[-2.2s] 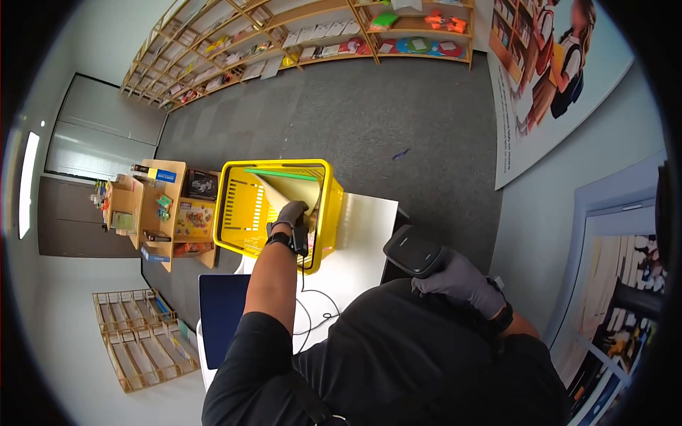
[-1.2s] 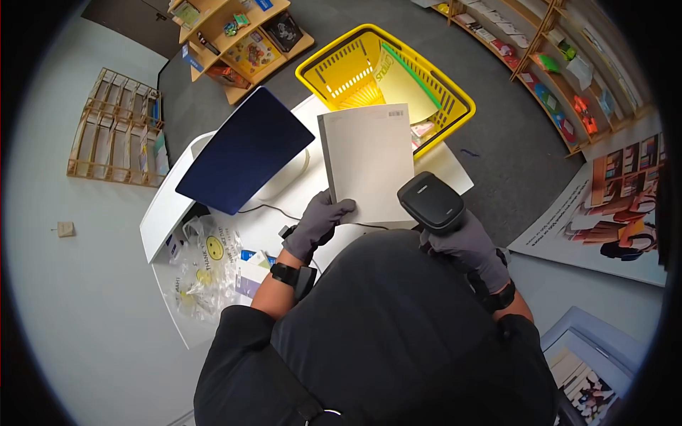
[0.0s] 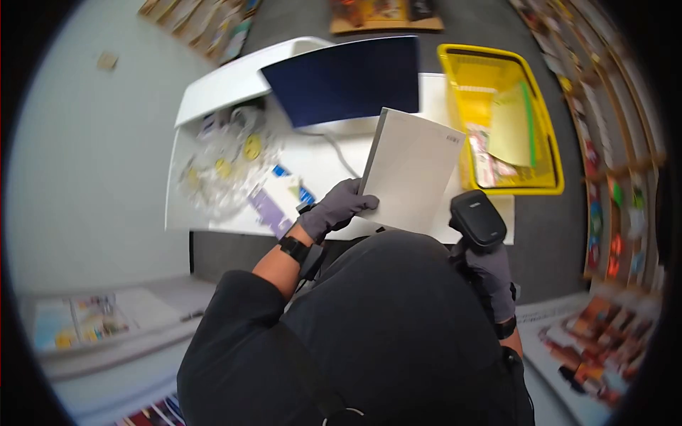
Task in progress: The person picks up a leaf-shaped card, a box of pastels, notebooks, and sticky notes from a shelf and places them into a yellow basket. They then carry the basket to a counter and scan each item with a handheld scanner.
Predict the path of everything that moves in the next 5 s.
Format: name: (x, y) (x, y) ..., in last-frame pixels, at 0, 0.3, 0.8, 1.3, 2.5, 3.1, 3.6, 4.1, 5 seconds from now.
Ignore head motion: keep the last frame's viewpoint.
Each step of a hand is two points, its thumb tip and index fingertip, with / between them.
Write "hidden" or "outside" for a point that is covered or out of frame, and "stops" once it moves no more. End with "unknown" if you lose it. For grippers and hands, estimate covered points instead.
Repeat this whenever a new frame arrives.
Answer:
black handheld barcode scanner: (477, 219) (443, 198) (442, 184) (479, 200) (522, 285) (525, 278) (516, 260) (505, 230) (494, 224)
beige notebook with gray spine: (411, 171) (301, 189) (275, 204) (278, 193) stops
yellow notebook with green spine: (511, 126) (511, 126) (511, 126) (511, 126) (511, 126) (482, 111) (504, 126) (444, 136) (446, 161)
left hand: (376, 202)/(378, 198) (308, 223)/(310, 218) (280, 232)/(277, 228) (271, 209)/(267, 219) (536, 164)/(528, 164) (489, 128)/(488, 129) (496, 135)/(496, 134) (427, 157)/(428, 153) (413, 179)/(417, 175)
right hand: (463, 252)/(455, 231) (439, 235)/(431, 223) (436, 222)/(428, 209) (468, 228)/(464, 217) (506, 297)/(507, 285) (509, 292)/(509, 280) (498, 278)/(497, 266) (484, 254)/(484, 245) (469, 255)/(468, 238)

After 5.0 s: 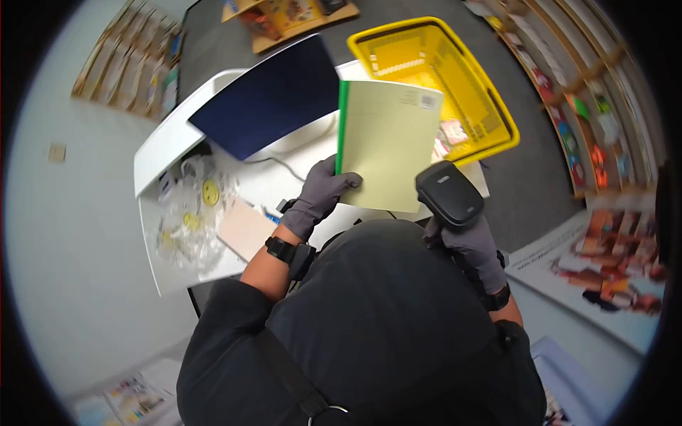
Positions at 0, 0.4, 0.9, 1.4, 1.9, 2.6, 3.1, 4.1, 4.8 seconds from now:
black handheld barcode scanner: (450, 194) (401, 175) (380, 163) (425, 165) (492, 202) (510, 234) (496, 219) (406, 191) (402, 178)
yellow notebook with green spine: (388, 145) (285, 201) (247, 238) (254, 237) stops
small pink square cartoon item with ring back: (453, 132) (453, 132) (453, 132) (453, 132) (453, 132) (457, 118) (460, 105) (323, 166) (240, 231)
left hand: (357, 176)/(360, 170) (273, 241)/(272, 231) (246, 259)/(248, 257) (238, 253)/(238, 262) (407, 120)/(415, 120) (465, 140)/(454, 124) (461, 120)/(449, 104) (299, 149)/(336, 131) (249, 227)/(230, 224)
right hand: (433, 233)/(428, 216) (406, 211)/(387, 197) (384, 199)/(375, 193) (421, 201)/(411, 190) (475, 231)/(472, 220) (493, 254)/(493, 245) (478, 243)/(476, 236) (407, 230)/(394, 214) (407, 217)/(385, 202)

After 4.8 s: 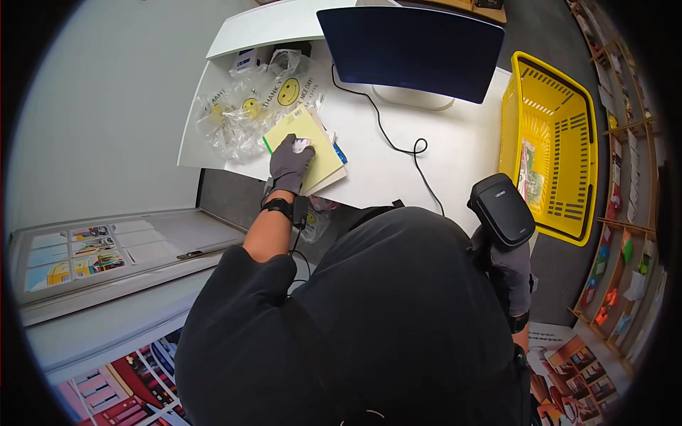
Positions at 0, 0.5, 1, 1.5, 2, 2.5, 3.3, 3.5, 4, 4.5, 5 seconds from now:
black handheld barcode scanner: (502, 210) (520, 232) (540, 287) (535, 306) (537, 300) (528, 282) (520, 236) (520, 240) (551, 236) (541, 199) (487, 159)
pink and white Extend packet: hidden hidden hidden hidden hidden (550, 192) (468, 178) (483, 180) (517, 202) (504, 189) (336, 137)
pink and white Extend packet: hidden hidden hidden hidden hidden (538, 155) (438, 145) (451, 146) (494, 160) (437, 158) (316, 150)
pink and white Extend packet: hidden hidden hidden hidden hidden (534, 145) (427, 146) (437, 145) (483, 155) hidden hidden
left hand: (312, 148)/(294, 134) (318, 129)/(306, 117) (544, 183)/(561, 183) (517, 178)/(527, 187) (525, 180)/(531, 179) (529, 174)/(535, 170) (454, 157)/(477, 161) (458, 177)/(474, 169) (497, 181)/(501, 184) (450, 148)/(473, 139) (306, 138)/(317, 138)
right hand: (484, 246)/(474, 218) (502, 265)/(501, 229) (514, 304)/(520, 293) (515, 314)/(518, 310) (512, 313)/(516, 308) (500, 301)/(508, 282) (501, 270)/(498, 232) (500, 273)/(500, 240) (530, 259)/(532, 234) (528, 219)/(522, 207) (475, 189)/(471, 174)

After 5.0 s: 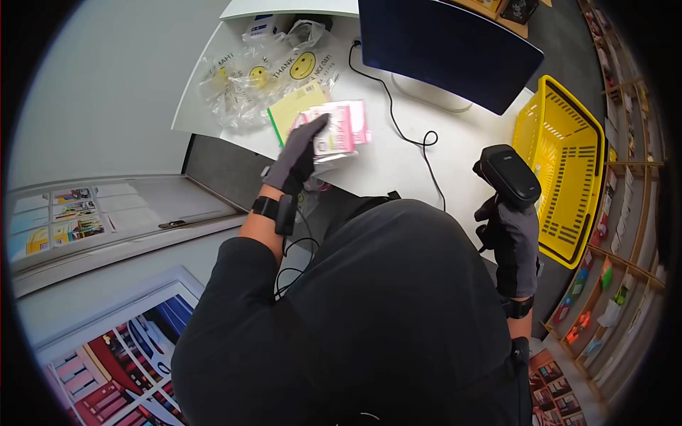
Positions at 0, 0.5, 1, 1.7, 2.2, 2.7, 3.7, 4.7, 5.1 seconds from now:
black handheld barcode scanner: (509, 176) (511, 186) (491, 197) (508, 189) (514, 188) (504, 185) (511, 191) (486, 204) (497, 200)
pink and white Extend packet: (355, 121) (317, 120) (317, 120) (317, 120) (317, 120) (317, 120) (317, 120) hidden hidden
pink and white Extend packet: (329, 131) (275, 126) (414, 134) (443, 165) (470, 181) (466, 185) hidden (442, 159) (329, 132)
pink and white Extend packet: hidden hidden (406, 111) (446, 138) (438, 156) (436, 170) (304, 126) (328, 123) hidden
left hand: (321, 117)/(332, 118) (277, 117)/(276, 121) (411, 136)/(421, 124) (430, 145)/(446, 136) (423, 130)/(435, 130) (423, 163)/(428, 136) (283, 111)/(284, 123) (445, 164)/(447, 162) (325, 120)/(328, 119)
right hand: (494, 203)/(490, 186) (495, 210)/(493, 197) (469, 235)/(473, 204) (485, 226)/(485, 209) (495, 217)/(497, 196) (491, 215)/(492, 196) (494, 218)/(492, 198) (469, 241)/(474, 211) (476, 232)/(480, 210)

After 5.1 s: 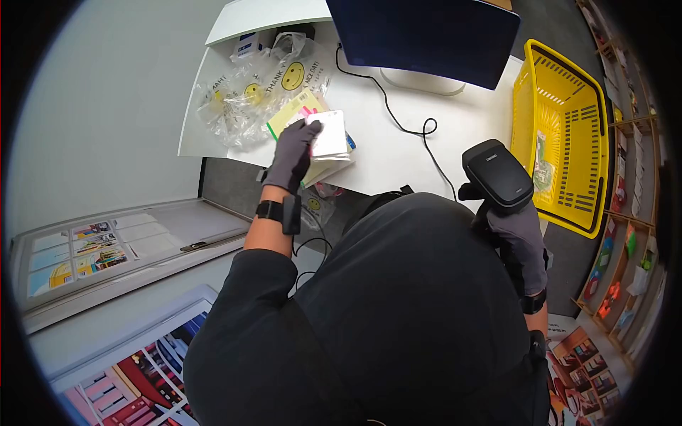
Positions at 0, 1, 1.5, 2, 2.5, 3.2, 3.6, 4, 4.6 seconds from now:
black handheld barcode scanner: (498, 175) (536, 234) (542, 284) (540, 295) (550, 282) (523, 237) (524, 242) (526, 246) (495, 198)
pink and white Extend packet: (327, 135) hidden hidden hidden hidden (372, 160) (372, 160) (372, 160) hidden
small square packaged item with gray ring back: hidden (568, 168) (571, 166) (573, 164) (575, 162) (494, 209) (512, 181) (517, 190) (295, 130)
left hand: (318, 125)/(321, 124) (394, 74)/(402, 69) (564, 171)/(577, 157) (523, 160)/(531, 139) (574, 178)/(580, 144) (505, 212)/(512, 200) (519, 191)/(528, 164) (527, 203)/(536, 175) (293, 120)/(286, 110)
right hand: (480, 212)/(482, 188) (514, 265)/(520, 234) (518, 300)/(535, 281) (523, 306)/(535, 288) (527, 300)/(541, 276) (505, 277)/(513, 247) unknown

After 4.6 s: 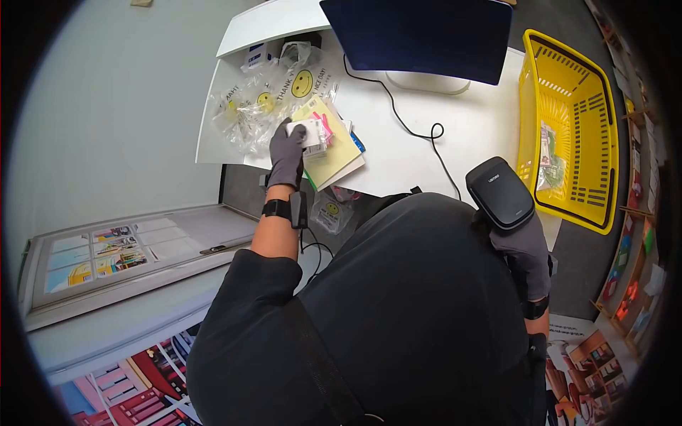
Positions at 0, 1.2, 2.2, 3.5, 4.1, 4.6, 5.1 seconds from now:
black handheld barcode scanner: (500, 194) (562, 264) (560, 282) (506, 218) (539, 215) (540, 204) (531, 173)
purple-bordered sticky note pack: (542, 154) (542, 154) hidden (470, 155) (473, 179) (486, 191) (308, 140)
green leaf-shaped card in clear sleeve: hidden hidden hidden (504, 157) (504, 173) (513, 166) (486, 161)
left hand: (303, 126)/(297, 116) (574, 147)/(597, 159) (540, 150)/(547, 145) (462, 149)/(463, 154) (468, 182)/(477, 114) (486, 194)/(505, 151) (300, 136)/(293, 122)
right hand: (487, 232)/(485, 206) (541, 288)/(551, 263) (542, 296)/(549, 282) (485, 260)/(494, 228) (507, 247)/(518, 221) (515, 233)/(521, 203) (514, 203)/(507, 183)

